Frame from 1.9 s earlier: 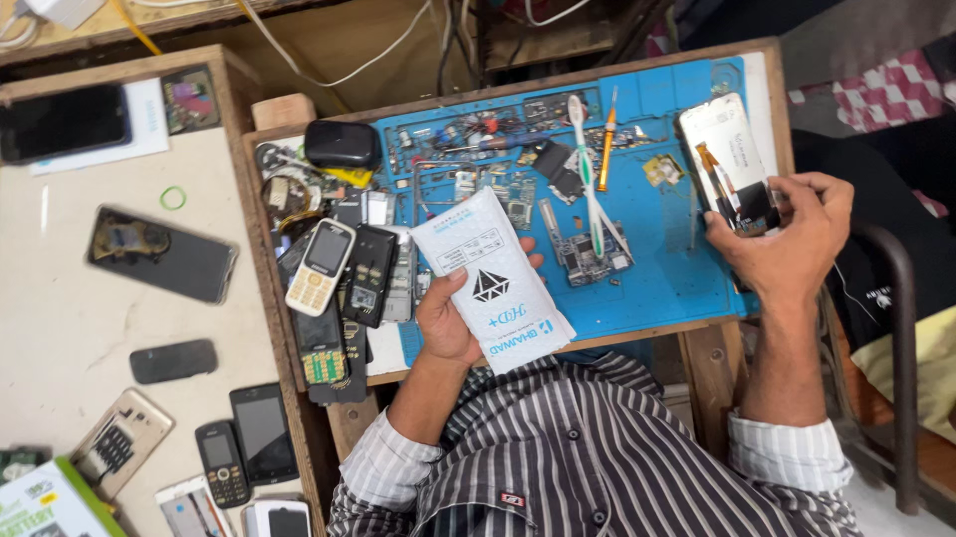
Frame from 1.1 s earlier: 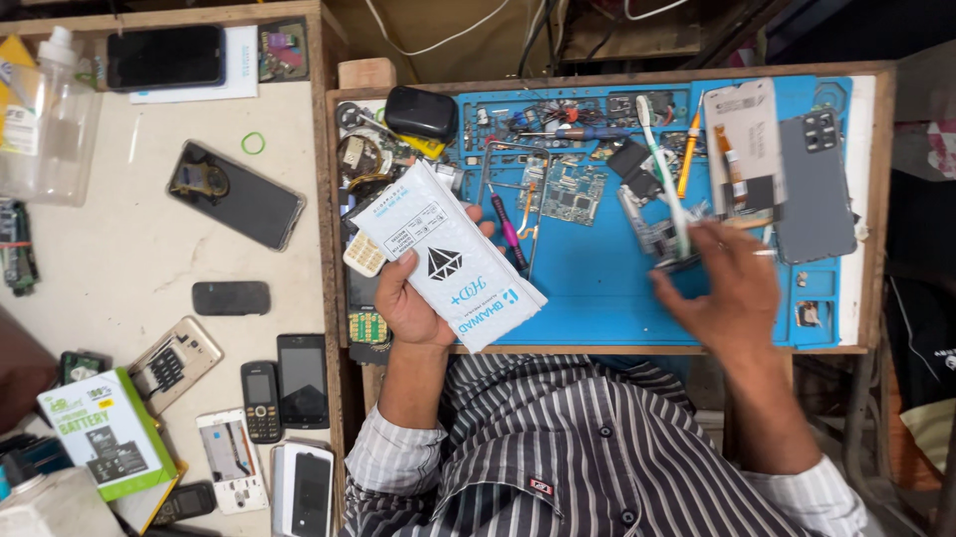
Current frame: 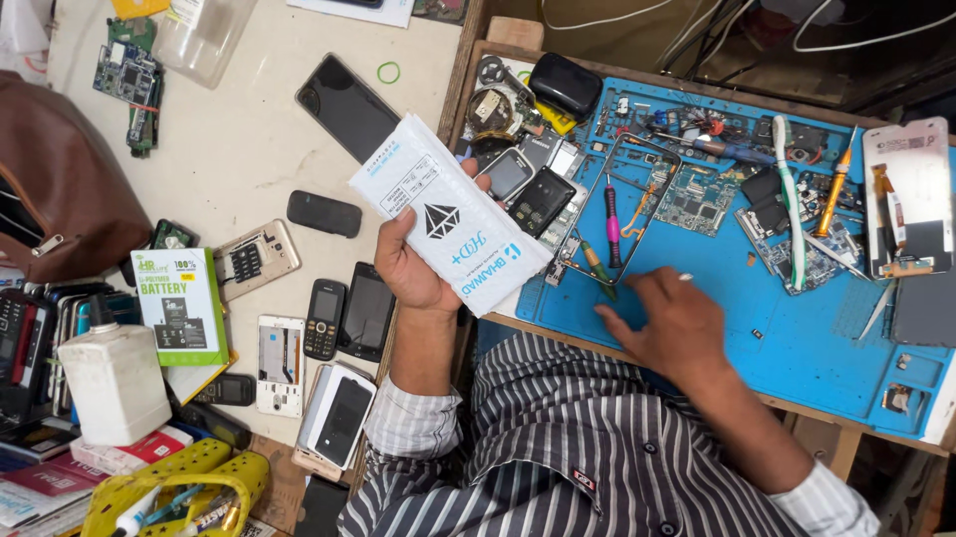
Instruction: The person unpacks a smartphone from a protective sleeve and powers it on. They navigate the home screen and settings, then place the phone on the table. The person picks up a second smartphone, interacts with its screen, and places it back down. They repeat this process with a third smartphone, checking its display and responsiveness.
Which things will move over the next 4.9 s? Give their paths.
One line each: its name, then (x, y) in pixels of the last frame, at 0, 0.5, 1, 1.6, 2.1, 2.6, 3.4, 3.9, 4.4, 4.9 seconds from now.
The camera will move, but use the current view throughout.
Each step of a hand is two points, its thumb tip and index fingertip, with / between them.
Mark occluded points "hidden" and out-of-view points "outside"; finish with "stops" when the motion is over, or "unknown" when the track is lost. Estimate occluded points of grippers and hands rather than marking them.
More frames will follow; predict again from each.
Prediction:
white sleeve with diamond logo: (447, 218) (571, 223) (526, 222) (726, 257) (738, 258) (765, 270) (781, 268) (733, 221) (704, 170) (664, 195)
translucent sleeve with white packet: hidden hidden hidden (670, 198) (662, 248) (650, 191) (681, 190) (676, 166) stops
black smartphone with HD+ screen film: hidden hidden hidden hidden hidden hidden hidden hidden (708, 266) (811, 282)
hollow black phone frame: (620, 209) (660, 196) (643, 194) (878, 179) stops
left hand: (404, 215)/(442, 154) (531, 205)/(592, 159) (475, 203)/(532, 148) (723, 235)/(730, 213) (673, 216)/(688, 208) (670, 154)/(631, 123) (728, 232)/(682, 122) (729, 239)/(776, 140) (590, 176)/(672, 83) (653, 122)/(676, 107)
right hand: (605, 309)/(630, 287) (597, 303)/(613, 275) (681, 230)/(688, 223) (755, 277)/(793, 237) (684, 295)/(754, 223) (709, 313)/(774, 250) (717, 311)/(784, 237) (805, 284)/(763, 249) (742, 283)/(742, 251) (870, 291)/(875, 262)

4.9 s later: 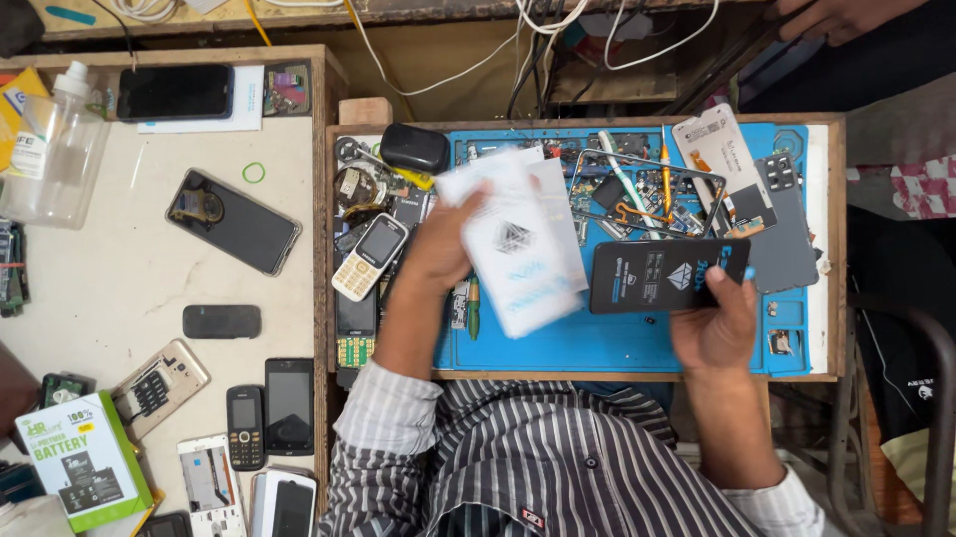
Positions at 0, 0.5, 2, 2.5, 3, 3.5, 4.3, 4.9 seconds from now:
white sleeve with diamond logo: (512, 242) (570, 284) stops
black smartphone with HD+ screen film: (669, 276) (638, 261) (590, 244) (610, 231) (602, 230) (601, 234) (601, 190) (594, 188)
left hand: (492, 180)/(515, 159) (641, 323)/(591, 198) (629, 279)/(568, 179) (571, 230)/(570, 185) (555, 221)/(606, 194) (553, 215)/(631, 214) (553, 172)/(618, 146) (545, 177)/(619, 155)
right hand: (712, 272)/(710, 247) (643, 242)/(644, 229) (639, 251)/(626, 244) (654, 251)/(631, 240) (640, 252)/(617, 243) (671, 232)/(633, 254) (646, 285)/(649, 273) (640, 278)/(639, 271)

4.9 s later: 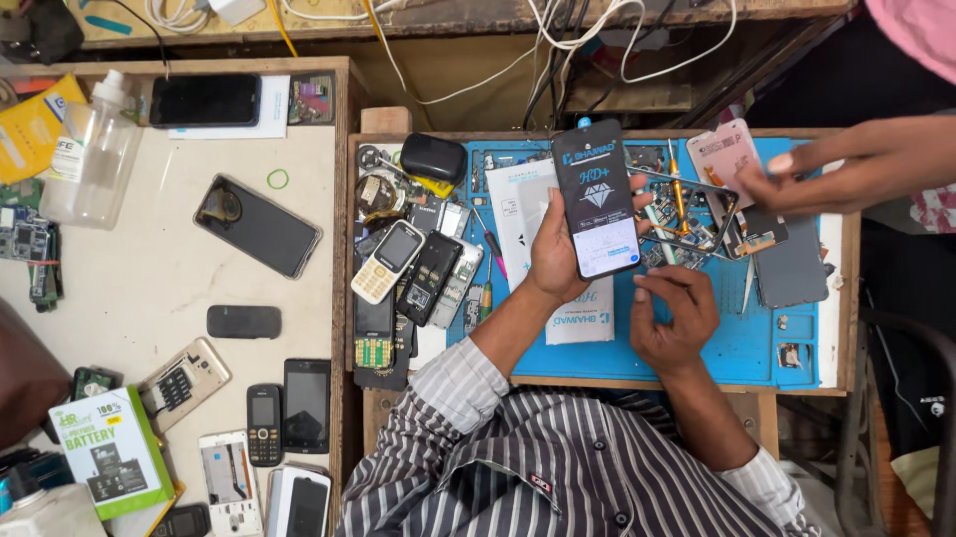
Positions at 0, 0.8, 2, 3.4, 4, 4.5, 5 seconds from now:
white sleeve with diamond logo: (578, 298) (578, 298) (565, 259) (253, 410) (257, 415) (246, 414) (238, 416)
translucent sleeve with white packet: (521, 213) (521, 213) (543, 248) (284, 376) (300, 385) (280, 381) (274, 380)
black smartphone with HD+ screen film: (597, 198) (637, 165) hidden hidden hidden hidden hidden
hollow black phone frame: (680, 213) (680, 213) (680, 213) (736, 184) (711, 207) stops
pink and black screwdriver: (497, 260) (497, 260) (497, 260) (497, 260) (497, 260) (491, 257) (479, 243)
green and yellow screwdriver: (485, 300) (485, 300) (485, 300) (485, 300) (485, 300) (483, 306) (481, 270)
silver phone chassis: (457, 285) (457, 285) (457, 285) (457, 285) (457, 285) (457, 285) (439, 308)
left hand: (550, 187)/(622, 167) (611, 180)/(637, 119) (575, 245)/(542, 197) (265, 389)/(215, 367) (267, 391)/(237, 370) (260, 386)/(178, 374) (416, 349)/(462, 262)
right hand: (641, 286)/(640, 279) (642, 301)/(639, 296) (586, 282)/(604, 238) (718, 231)/(771, 191) (521, 307)/(498, 273) (480, 332)/(479, 278) (474, 340)/(471, 279)

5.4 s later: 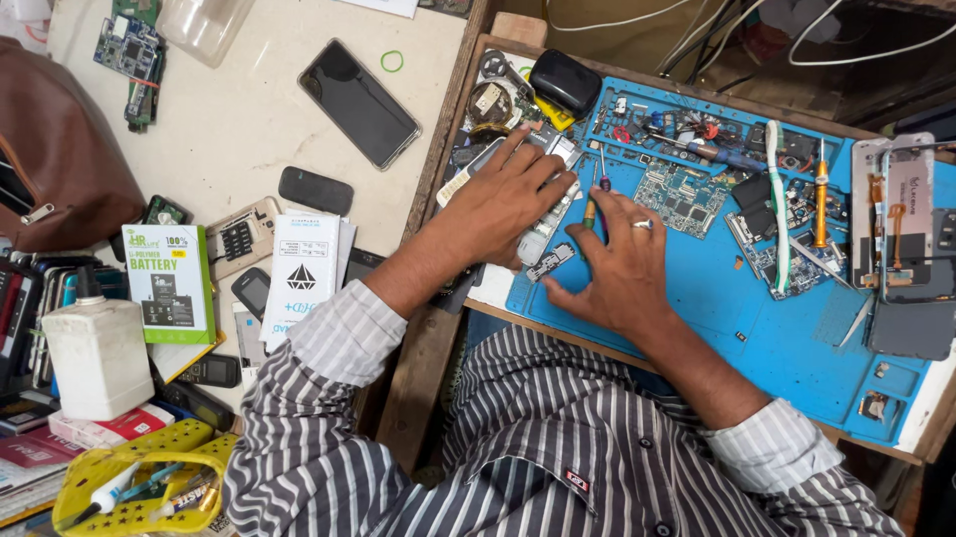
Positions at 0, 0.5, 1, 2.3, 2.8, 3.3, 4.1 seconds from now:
pink and black screwdriver: (605, 185) (612, 184) (611, 210) (603, 204) stops
cream keypad phone: (471, 175) (473, 178) (475, 181) (463, 196) (468, 208) (468, 218) (535, 263)
black backless phone: hidden hidden (506, 217) (480, 251) (490, 239) (482, 229) (502, 265)
silver phone chassis: (544, 231) (531, 230) (513, 229) (513, 229) (509, 244) (482, 241) (481, 250)
small phone speaker module: (550, 261) (568, 233) stops
left hand: (508, 258)/(569, 172) (523, 252)/(557, 135) (495, 265)/(468, 203) (474, 316)/(468, 222) (500, 294)/(465, 221) (482, 257)/(459, 209) (537, 290)/(490, 228)
right hand: (548, 286)/(572, 238) (563, 261)/(578, 206) (572, 257)/(575, 197) (560, 300)/(574, 229) (537, 280)/(539, 212) (517, 253)/(515, 193) (539, 244)/(564, 187)

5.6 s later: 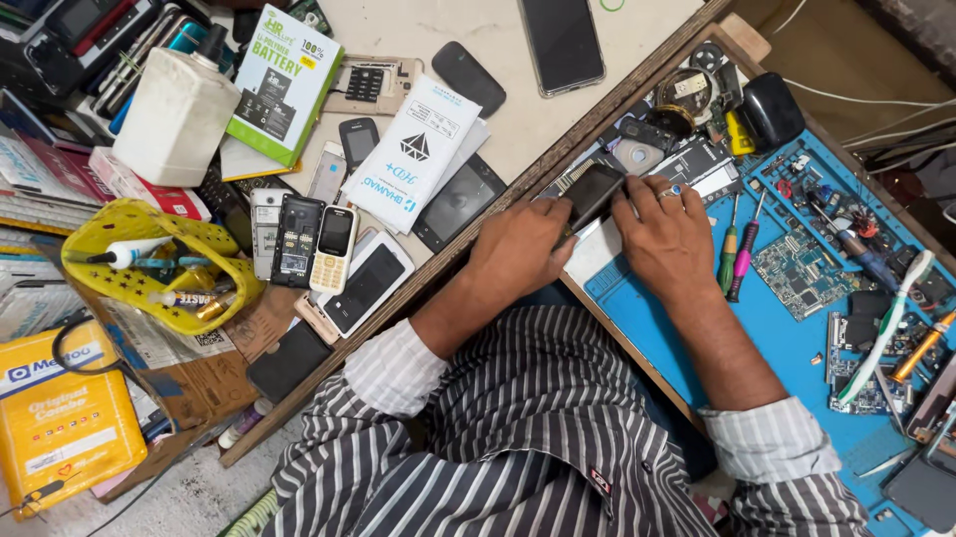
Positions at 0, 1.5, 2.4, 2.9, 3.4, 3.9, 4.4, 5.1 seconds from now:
white sleeve with diamond logo: (412, 151) (410, 137) (435, 102) (515, 92) stops
pink and black screwdriver: (742, 263) (742, 263) (742, 263) (742, 263) (742, 263) (766, 244) (785, 261) (749, 290)
green and yellow screwdriver: (727, 258) (727, 258) (727, 258) (727, 258) (727, 258) (756, 248) (791, 235) (743, 290)
dark phone with exposed green keypad: (586, 197) (314, 261) stops
left hand: (574, 240)/(562, 209) (424, 195)/(400, 108) (522, 160)/(496, 46) (735, 414)/(788, 387) (713, 308)/(725, 268) (680, 271)/(697, 252) (688, 264)/(695, 238) (831, 203)/(871, 198)
right hand: (627, 216)/(621, 190) (625, 236)/(635, 197) (854, 385)/(915, 360) (865, 413)/(920, 408) (838, 379)/(872, 376) (743, 239)/(746, 226) (768, 237)/(804, 231) (720, 358)/(763, 340)

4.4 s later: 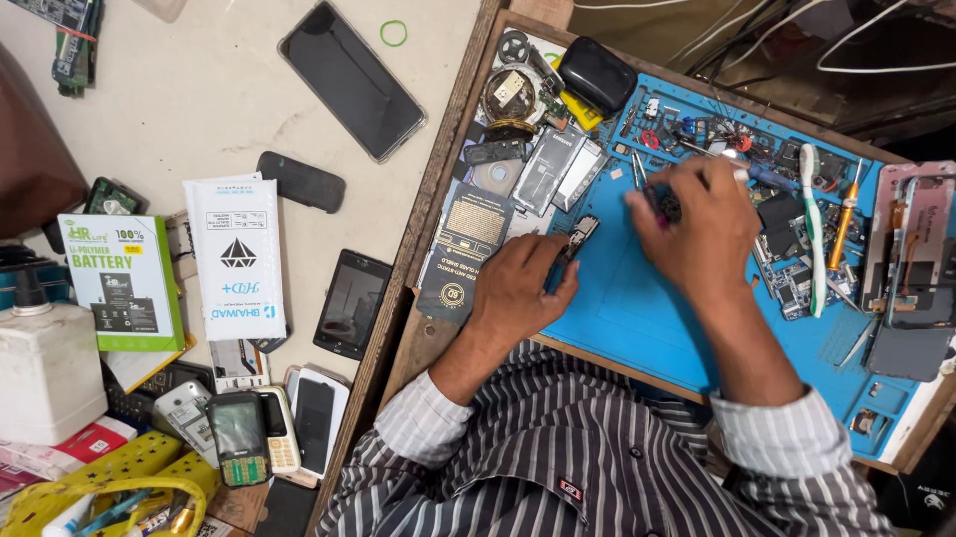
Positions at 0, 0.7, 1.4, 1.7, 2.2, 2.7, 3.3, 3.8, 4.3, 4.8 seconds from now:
black smartphone with HD+ screen film: hidden (905, 361) (795, 353) (795, 365) (790, 379) (814, 414) (755, 300) (642, 253) (666, 248) (715, 242)
pink and black screwdriver: (657, 209) (642, 247) (642, 247) (642, 247) (642, 247) (642, 247) (642, 247) hidden hidden hidden
green and yellow screwdriver: (645, 194) (616, 297) (616, 297) (616, 297) (616, 297) (616, 297) (616, 297) hidden hidden hidden
left hand: (571, 263)/(563, 239) (665, 145)/(696, 126) (651, 315)/(653, 266) (653, 312)/(667, 255) (704, 381)/(717, 321) (741, 441)/(748, 381) (702, 317)/(778, 275) (572, 223)/(696, 241) (619, 197)/(719, 235) (682, 185)/(766, 226)
right hand: (628, 201)/(654, 184) (640, 341)/(666, 312) (829, 376)/(813, 314) (823, 372)/(802, 324) (812, 383)/(801, 341) (834, 415)/(815, 386) (769, 327)/(778, 297) (718, 261)/(734, 245) (649, 356)/(662, 324) (712, 362)/(755, 277)

